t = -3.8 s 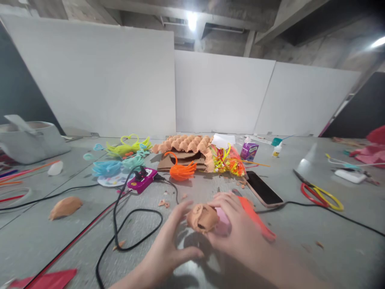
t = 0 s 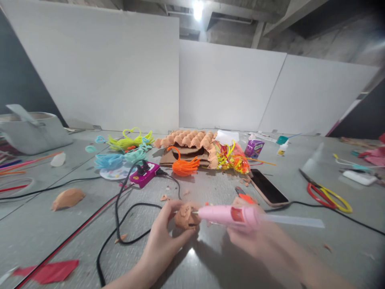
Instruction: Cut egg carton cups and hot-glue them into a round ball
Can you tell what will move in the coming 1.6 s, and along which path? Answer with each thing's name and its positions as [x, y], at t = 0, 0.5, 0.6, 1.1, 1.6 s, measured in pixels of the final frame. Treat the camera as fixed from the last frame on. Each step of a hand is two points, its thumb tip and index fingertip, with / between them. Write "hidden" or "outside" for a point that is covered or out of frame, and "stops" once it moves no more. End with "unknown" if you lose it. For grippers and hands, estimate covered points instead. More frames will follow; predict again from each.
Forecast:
pink hot glue gun: [229, 216] [228, 219] [228, 220] [228, 224] [230, 203]

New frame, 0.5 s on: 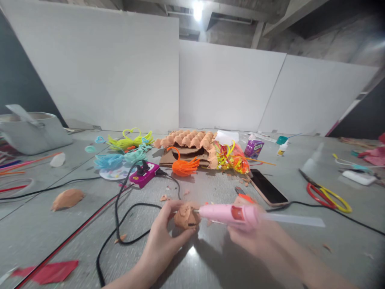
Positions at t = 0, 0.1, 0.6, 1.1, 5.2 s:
pink hot glue gun: [228, 219] [228, 220] [228, 224] [230, 203] [230, 220]
left hand: [189, 227]/[186, 207] [190, 228]/[186, 207] [190, 224]/[184, 207] [188, 222]/[181, 206] [191, 224]/[191, 214]

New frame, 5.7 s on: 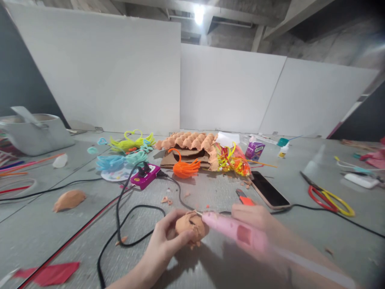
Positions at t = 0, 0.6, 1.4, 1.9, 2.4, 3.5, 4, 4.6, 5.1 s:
peach egg carton ball: [192, 227] [194, 238] [195, 232] [193, 223] [191, 225] [195, 223] [195, 221] [203, 235] [205, 237]
pink hot glue gun: [237, 234] [245, 248] [247, 243] [251, 230] hidden [229, 208] [229, 207] [233, 210] [233, 210]
left hand: [196, 229]/[195, 218] [194, 236]/[196, 225] [198, 237]/[199, 221] [195, 231]/[195, 213] [196, 233]/[193, 213] [192, 239]/[195, 221] [189, 220]/[184, 206] [195, 221]/[199, 223] [194, 224]/[195, 228]

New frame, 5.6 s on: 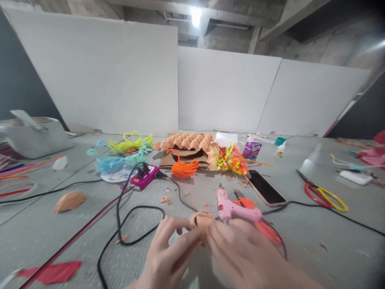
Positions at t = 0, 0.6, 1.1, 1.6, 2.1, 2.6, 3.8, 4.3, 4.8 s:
left hand: [189, 238]/[205, 233] [187, 238]/[198, 226] [200, 246]/[201, 219] [197, 237]/[203, 218] [199, 242]/[205, 222] [193, 243]/[204, 233] [199, 241]/[200, 220] [193, 242]/[205, 226] [193, 244]/[207, 227]
right hand: [222, 249]/[205, 240] [214, 239]/[206, 231] [211, 223]/[209, 218] [211, 221]/[211, 220] [215, 229]/[214, 223] [213, 236]/[217, 231] [212, 220]/[212, 219] [210, 226]/[211, 213] [208, 229]/[202, 222]

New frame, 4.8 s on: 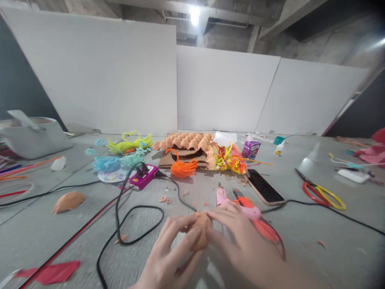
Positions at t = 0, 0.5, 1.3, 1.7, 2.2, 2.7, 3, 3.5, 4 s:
peach egg carton ball: [199, 230] [199, 228] [202, 258] [186, 211] [181, 208] [186, 216] [185, 209] [181, 212] [181, 216]
pink hot glue gun: [226, 202] [226, 202] [226, 202] [225, 205] [226, 197] [241, 181] [239, 183] [236, 190] [231, 197]
left hand: [192, 243]/[206, 227] [193, 240]/[202, 224] [191, 266]/[205, 215] [189, 224]/[185, 199] [185, 219]/[176, 200] [187, 216]/[187, 211] [180, 207]/[186, 202] [179, 206]/[183, 202] [181, 214]/[184, 206]
right hand: [207, 228]/[201, 221] [215, 217]/[203, 221] [212, 275]/[196, 237] [235, 207]/[228, 199] [240, 206]/[231, 199] [237, 191]/[235, 190] [237, 194]/[237, 198] [235, 199]/[232, 202] [233, 204]/[239, 212]

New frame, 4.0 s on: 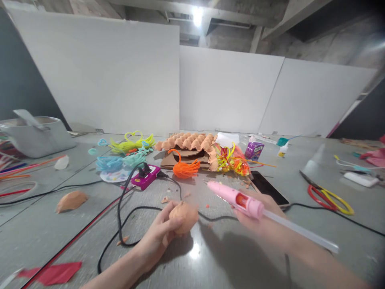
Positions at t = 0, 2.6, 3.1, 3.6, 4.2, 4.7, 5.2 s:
peach egg carton ball: [183, 218] [184, 217] [184, 216] [182, 213] [187, 221] [197, 236] [202, 229]
pink hot glue gun: [236, 200] hidden hidden [241, 206] [225, 212] stops
left hand: [184, 216]/[186, 207] [187, 227]/[181, 206] [187, 227]/[180, 207] [185, 220]/[176, 206] [187, 230]/[177, 211] [195, 246]/[185, 227] [182, 240]/[192, 231]

